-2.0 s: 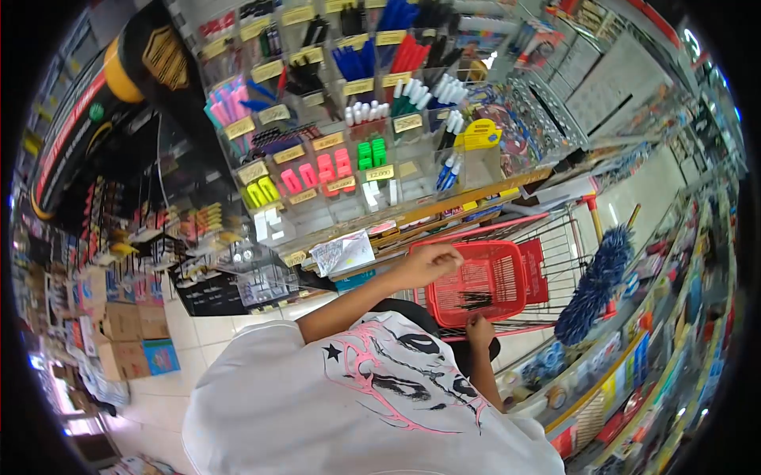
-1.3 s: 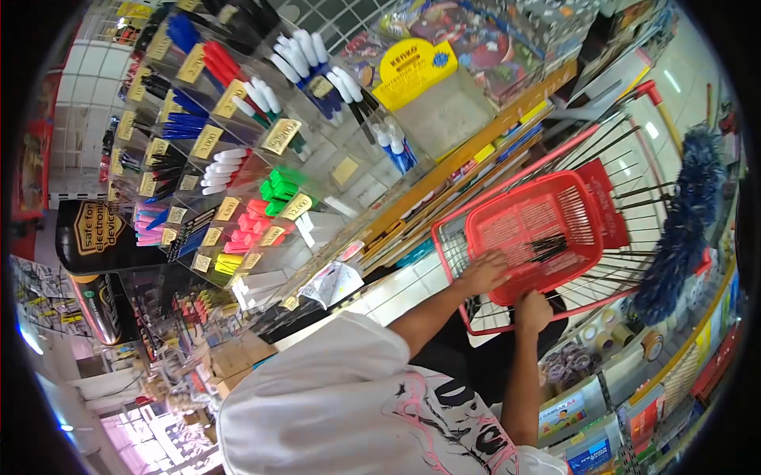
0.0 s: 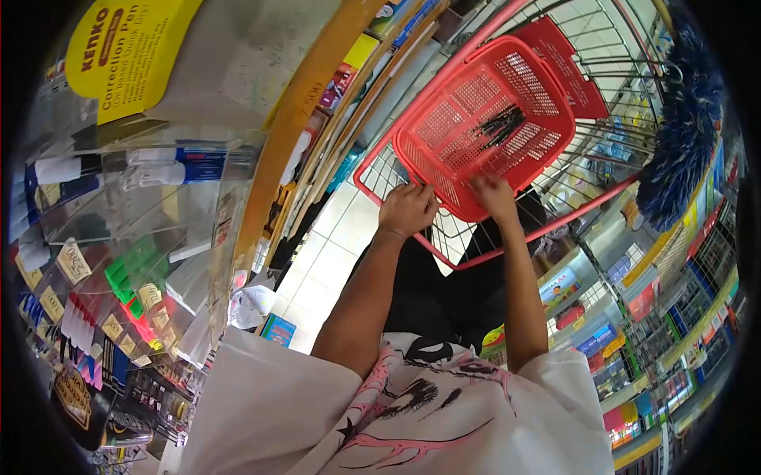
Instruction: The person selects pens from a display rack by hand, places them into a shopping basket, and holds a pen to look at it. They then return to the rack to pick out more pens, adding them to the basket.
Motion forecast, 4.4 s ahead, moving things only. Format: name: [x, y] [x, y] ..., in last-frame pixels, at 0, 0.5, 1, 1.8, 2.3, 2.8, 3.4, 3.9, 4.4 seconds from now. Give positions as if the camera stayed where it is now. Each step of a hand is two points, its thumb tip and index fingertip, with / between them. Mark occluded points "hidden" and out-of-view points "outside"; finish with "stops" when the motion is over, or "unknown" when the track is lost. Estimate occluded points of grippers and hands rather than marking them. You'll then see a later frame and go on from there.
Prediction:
black pen: hidden hidden hidden [494, 134] [480, 140] [533, 362] [400, 455] [355, 474] outside
left hand: [431, 198]/[428, 197] [428, 195]/[428, 192] [430, 194]/[430, 192] [431, 194]/[426, 197] [434, 201]/[428, 199] [437, 370]/[466, 326] [344, 418]/[335, 421] [316, 435]/[300, 436] [291, 442]/[283, 434]
right hand: [476, 177]/[477, 184] [472, 132]/[478, 140] [489, 139]/[499, 144] [485, 134]/[488, 145] [492, 172]/[488, 171] [602, 369]/[596, 366] outside outside outside

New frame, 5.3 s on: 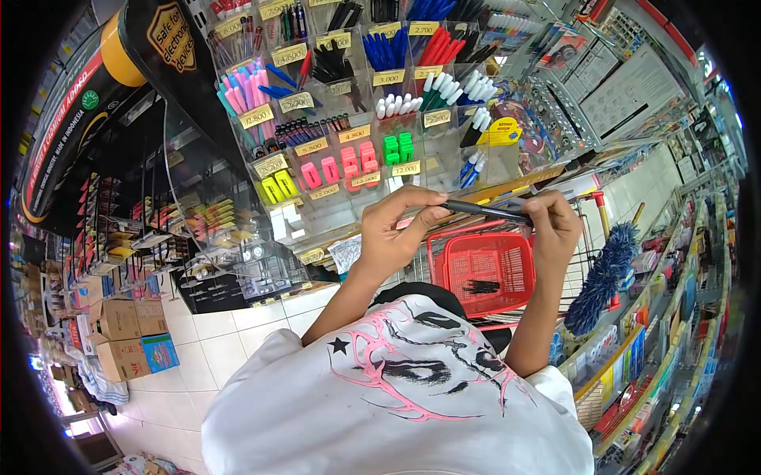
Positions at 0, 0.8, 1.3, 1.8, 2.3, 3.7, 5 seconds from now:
black pen: [485, 211] [482, 213] [483, 213] [498, 169] [490, 15] [394, 3] [291, 13]
left hand: [436, 212]/[435, 198] [444, 208]/[444, 199] [438, 202]/[441, 197] [436, 216]/[438, 204] [414, 227]/[417, 221] [392, 235]/[396, 231] [387, 239]/[392, 234]
right hand: [526, 203]/[528, 190] [522, 217]/[516, 231] [509, 229]/[510, 220] [532, 163]/[539, 139] [520, 9]/outside outside outside

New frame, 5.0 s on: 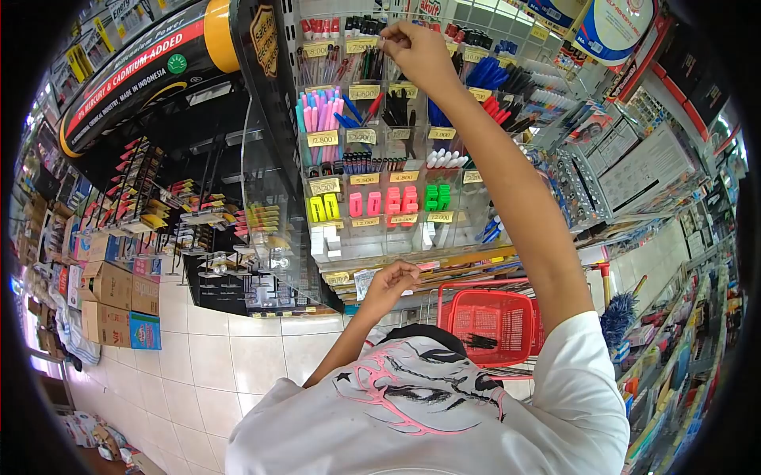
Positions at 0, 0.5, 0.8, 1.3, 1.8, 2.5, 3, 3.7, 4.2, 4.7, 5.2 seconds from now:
pair of dark green pencils: hidden hidden hidden hidden hidden hidden [475, 350] [493, 341] [490, 353] [480, 356] [426, 293]
left hand: [414, 274]/[419, 271] [414, 275]/[419, 272] [426, 280]/[431, 278] [472, 318]/[469, 317] [463, 328]/[462, 320] [463, 325]/[460, 325] [463, 326]/[459, 326] [464, 329]/[457, 328] [477, 352]/[474, 350] [490, 351]/[492, 347] [434, 293]/[437, 280]
right hand: [382, 41]/[386, 34] [419, 71]/[422, 66] [528, 221]/[528, 221] [478, 362]/[480, 368] [463, 347]/[463, 352] [466, 340]/[461, 348] [456, 343]/[453, 345] [477, 358]/[476, 362] [486, 377]/[484, 378] [484, 386]/[481, 384] [457, 326]/[454, 316]

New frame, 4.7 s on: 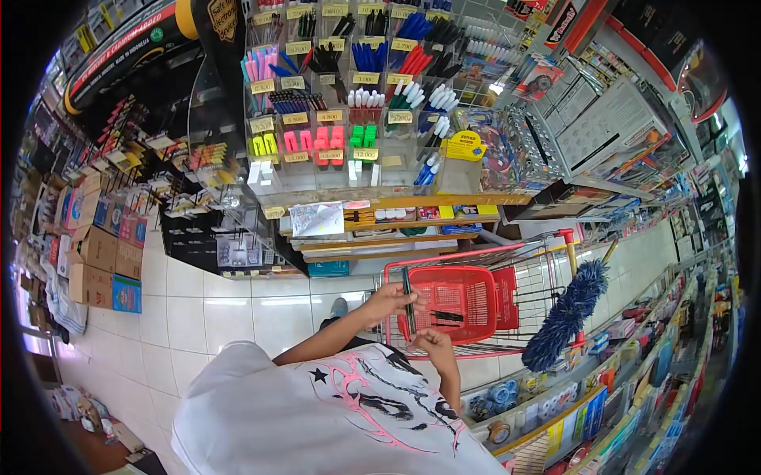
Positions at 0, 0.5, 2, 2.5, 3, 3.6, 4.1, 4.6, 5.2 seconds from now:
pair of dark green pencils: [409, 302] [337, 217] [439, 331] [420, 276] [348, 82] [322, 90] [327, 83] stops
left hand: [415, 295]/[421, 293] [334, 208]/[343, 200] [321, 247]/[328, 243] [312, 256]/[319, 252] [297, 262]/[303, 257] unknown
right hand: [416, 339]/[412, 336] [371, 256]/[371, 248] [437, 343]/[442, 344] [507, 280]/[506, 279] [378, 75]/[388, 55] [329, 84]/[331, 72] [332, 89]/[334, 80] [331, 91]/[333, 82] [328, 96]/[328, 86]

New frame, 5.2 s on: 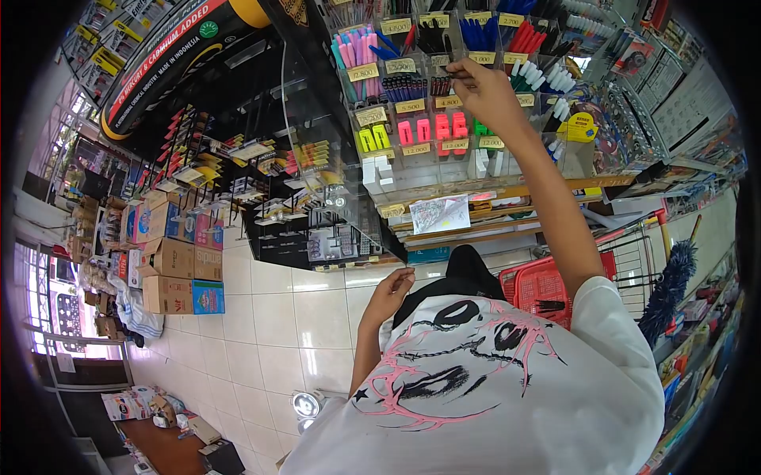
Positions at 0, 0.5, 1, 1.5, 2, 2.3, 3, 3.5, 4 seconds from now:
single dark green pencil: hidden hidden hidden hidden hidden hidden [550, 315] [546, 305] [571, 250]
left hand: [413, 278]/[414, 270] [415, 280]/[416, 272] [415, 280]/[416, 272] [416, 279]/[417, 272] [432, 279]/[431, 274] [451, 275]/[448, 273] [443, 268]/[441, 272] [427, 277]/[426, 280] [516, 255]/[517, 253]
right hand: [457, 81]/[453, 69] [460, 84]/[456, 72] [460, 82]/[457, 72] [468, 90]/[466, 74] [601, 240]/[601, 236] [561, 310]/[560, 306] [534, 314]/[533, 320] [531, 302]/[526, 308] [546, 264]/[548, 266]

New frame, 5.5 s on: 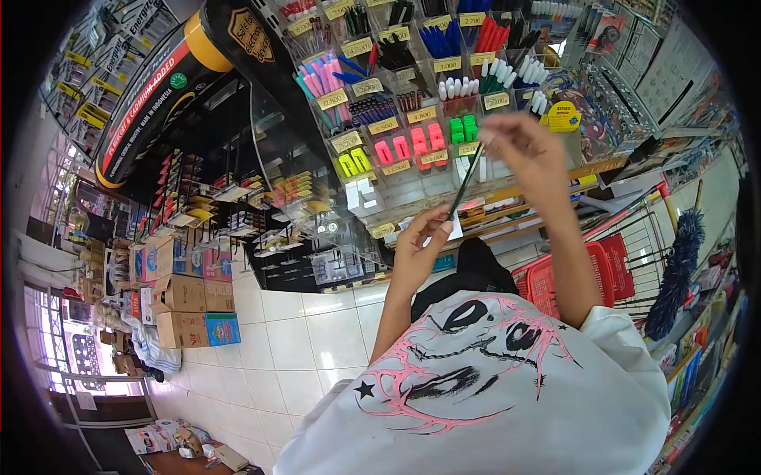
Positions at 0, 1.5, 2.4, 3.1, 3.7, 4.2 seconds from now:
single dark green pencil: [466, 180] [425, 89] [421, 91] [428, 94] [420, 99] [421, 99]
left hand: [451, 229]/[452, 211] [434, 259]/[439, 250] [429, 263]/[435, 253] [430, 264]/[436, 257] [428, 273]/[434, 265] [427, 273]/[433, 265]
right hand: [489, 135]/[486, 123] [432, 94]/[429, 84] [430, 97]/[424, 84] [438, 100]/[430, 84] [425, 101]/[423, 90] [424, 100]/[422, 89]

